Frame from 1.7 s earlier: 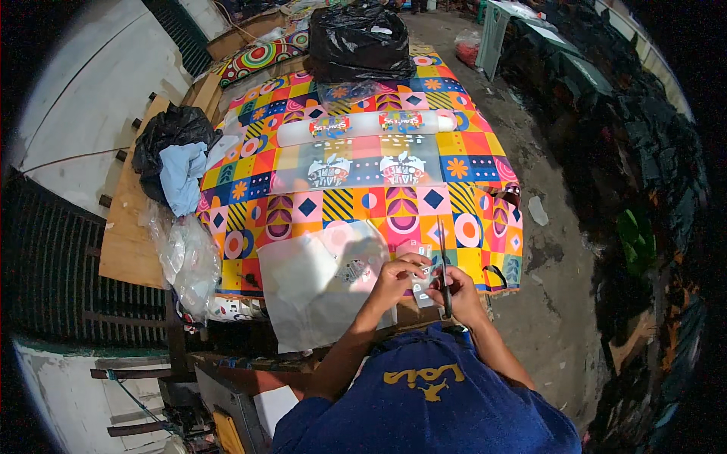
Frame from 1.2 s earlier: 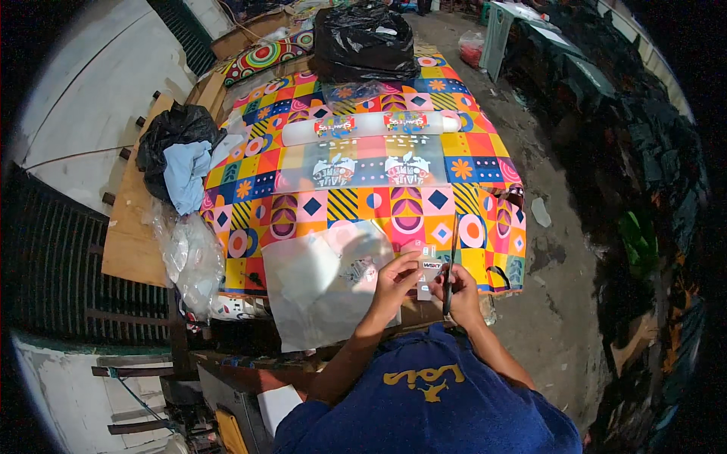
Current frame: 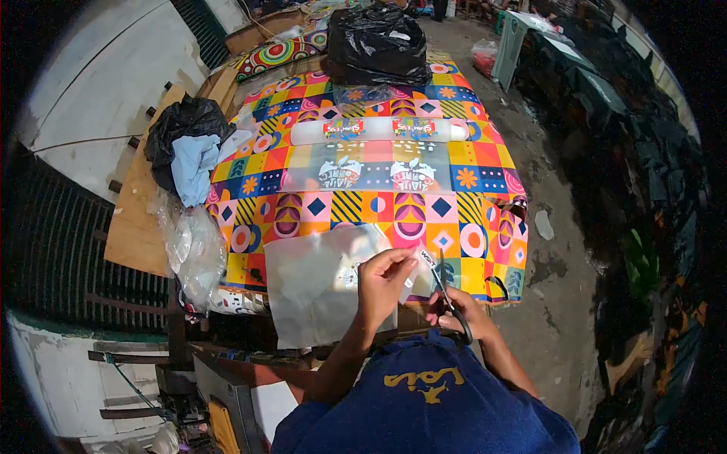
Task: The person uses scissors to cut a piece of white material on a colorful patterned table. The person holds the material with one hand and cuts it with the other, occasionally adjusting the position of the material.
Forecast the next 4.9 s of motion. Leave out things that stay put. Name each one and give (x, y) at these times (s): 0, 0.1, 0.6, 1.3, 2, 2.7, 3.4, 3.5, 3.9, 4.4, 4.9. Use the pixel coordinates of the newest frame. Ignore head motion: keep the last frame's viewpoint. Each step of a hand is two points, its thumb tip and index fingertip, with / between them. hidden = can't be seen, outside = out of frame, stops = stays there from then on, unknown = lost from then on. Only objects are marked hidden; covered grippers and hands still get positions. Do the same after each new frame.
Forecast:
black-handled scissors: (445, 295) (445, 297) (441, 298) (440, 297) (440, 298) (437, 296) (439, 313) (439, 313) (441, 309) (448, 294) (444, 293)
left hand: (412, 261)/(411, 253) (415, 264)/(412, 255) (418, 270)/(415, 263) (412, 270)/(411, 262) (415, 269)/(412, 263) (411, 265)/(407, 257) (428, 287)/(424, 284) (428, 286)/(425, 283) (426, 266)/(424, 265) (418, 260)/(419, 255) (421, 263)/(422, 261)
right hand: (436, 320)/(436, 304) (435, 323)/(434, 307) (433, 324)/(434, 308) (433, 322)/(433, 307) (432, 321)/(432, 307) (428, 310)/(432, 308) (435, 323)/(436, 318) (436, 322)/(437, 318) (439, 321)/(441, 316) (442, 303)/(443, 304) (437, 304)/(436, 299)

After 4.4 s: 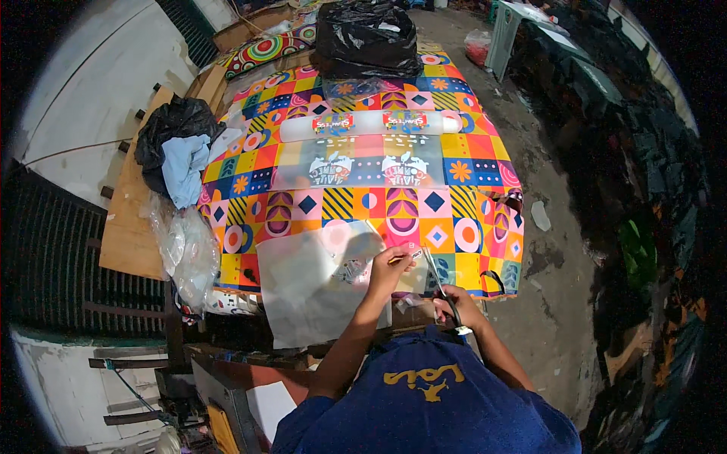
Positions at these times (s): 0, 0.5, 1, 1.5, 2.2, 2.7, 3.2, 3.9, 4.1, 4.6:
black-handled scissors: (442, 292) (437, 291) (436, 293) (436, 294) (431, 296) (435, 293) (446, 294) (441, 285) (438, 285) (413, 289)
small printed transfer film piece: (413, 255) (415, 257) (420, 263) (420, 264) (414, 268) (420, 269) (430, 265) (425, 256) (417, 253) (405, 257)
left hand: (410, 257)/(411, 252) (413, 262)/(414, 259) (420, 268)/(420, 267) (420, 270)/(421, 268) (416, 274)/(416, 271) (421, 274)/(421, 274) (431, 267)/(435, 265) (429, 254)/(430, 253) (421, 251)/(424, 251) (400, 255)/(404, 254)
right hand: (435, 300)/(437, 301) (430, 302)/(429, 297) (427, 304)/(427, 298) (429, 307)/(428, 300) (423, 310)/(426, 305) (424, 305)/(430, 302) (435, 306)/(440, 292) (442, 297)/(442, 280) (438, 293)/(437, 276) (421, 302)/(416, 283)

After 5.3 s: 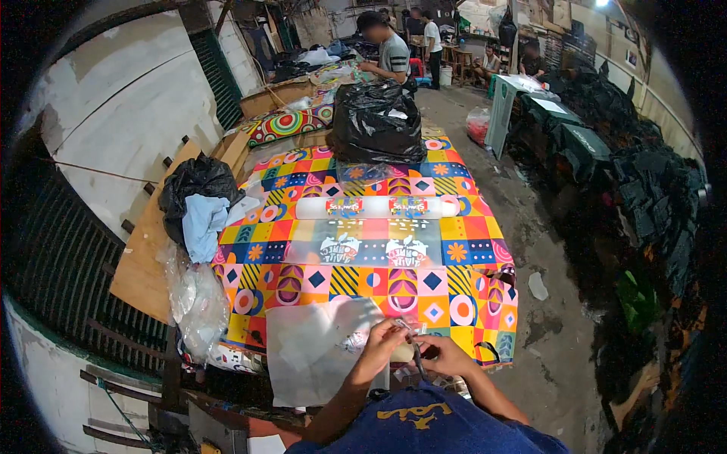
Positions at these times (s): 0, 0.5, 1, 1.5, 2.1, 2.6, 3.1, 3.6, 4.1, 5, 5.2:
black-handled scissors: (416, 353) (388, 352) (394, 354) (399, 345) (412, 345) (418, 346) (413, 344) (427, 340) (420, 347) (413, 364) (416, 372)
small printed transfer film piece: (403, 326) (383, 322) (385, 329) (380, 320) (384, 318) (387, 310) (403, 316) (398, 300) (404, 316) (402, 337) (408, 345)
left hand: (401, 328)/(407, 323) (382, 321)/(384, 319) (379, 329)/(382, 329) (377, 322)/(384, 321) (385, 321)/(385, 318) (389, 313)/(389, 308) (403, 322)/(401, 317) (398, 308)/(398, 303) (405, 321)/(406, 318) (401, 338)/(402, 335) (405, 346)/(406, 342)
right hand: (416, 364)/(411, 340) (492, 332)/(560, 264) (408, 366)/(403, 357) (399, 371)/(396, 350) (406, 370)/(405, 349) (410, 367)/(410, 345) (411, 363)/(414, 343) (414, 361)/(418, 341) (411, 362)/(414, 338) (622, 298)/(619, 304) (625, 311)/(625, 311)

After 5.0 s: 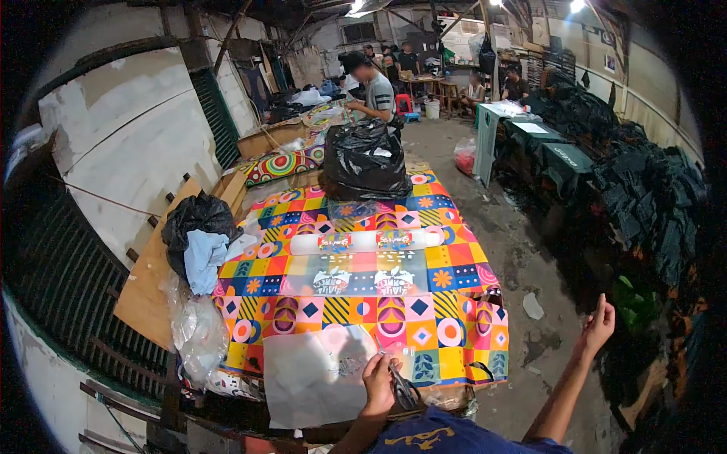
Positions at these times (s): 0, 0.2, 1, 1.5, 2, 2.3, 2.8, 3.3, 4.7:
black-handled scissors: (399, 381) (403, 389) (420, 403) (413, 394) (405, 375) (403, 370) (411, 356) (422, 335) (420, 341)
small printed transfer film piece: (386, 356) (393, 364) (415, 379) (409, 363) (397, 343) (397, 333) (396, 328) (391, 305) (401, 310)
left hand: (385, 357)/(387, 355) (391, 365)/(392, 362) (417, 380)/(419, 378) (408, 366)/(413, 364) (400, 343)/(401, 342) (402, 337)/(403, 337) (397, 331)/(398, 330) (387, 310)/(389, 303) (402, 316)/(399, 311)
right hand: (601, 297)/(598, 303) (608, 310)/(608, 310) (585, 318)/(581, 322) (647, 277)/(662, 262) (431, 383)/(429, 373) (407, 389)/(405, 379) (410, 377)/(406, 359) (413, 358)/(417, 341) (412, 361)/(410, 339)

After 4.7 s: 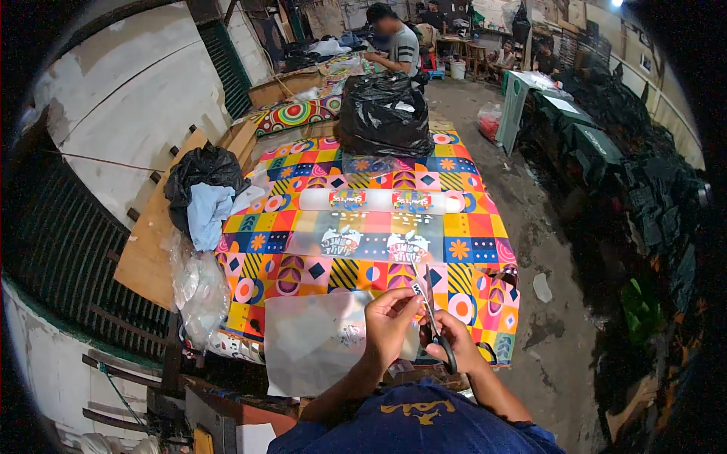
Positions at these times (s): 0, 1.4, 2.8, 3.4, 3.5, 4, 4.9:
left hand: (419, 300)/(416, 293) (418, 307)/(416, 300) (419, 308)/(420, 304) stops
right hand: (424, 351)/(424, 325) (423, 354)/(426, 331) (424, 355)/(426, 335) stops

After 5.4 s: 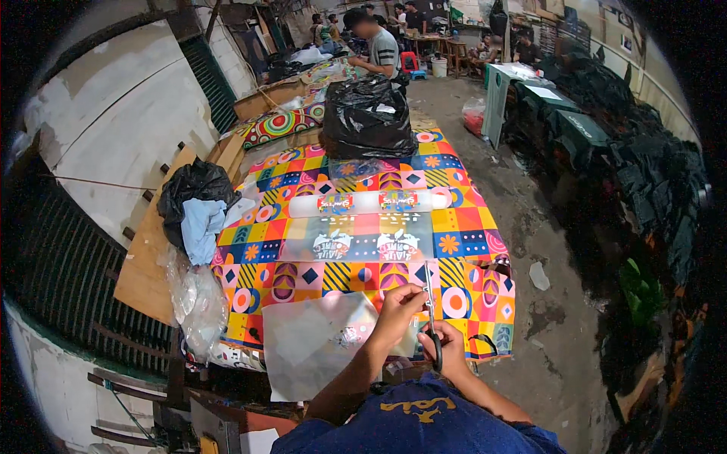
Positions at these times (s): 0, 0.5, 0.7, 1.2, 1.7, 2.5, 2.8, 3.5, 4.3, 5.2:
black-handled scissors: (432, 321) (449, 319) (448, 320) (446, 319) (452, 315) (436, 331) (436, 330) stops
small printed transfer film piece: (426, 296) (437, 314) (434, 325) (432, 323) (420, 299) (426, 309) stops
left hand: (424, 293)/(427, 298) (432, 303)/(431, 308) (439, 328)/(430, 327) (432, 325)/(425, 323) (415, 299)/(417, 297) (421, 307)/(423, 305) (421, 310)/(424, 309) stops
right hand: (418, 337)/(424, 330) (432, 331)/(439, 323) (434, 330)/(439, 324) (431, 331)/(437, 323) (434, 333)/(441, 320) (426, 361)/(425, 331) (422, 356)/(426, 329) (423, 355)/(427, 331) (431, 358)/(424, 335) (425, 351)/(427, 336)

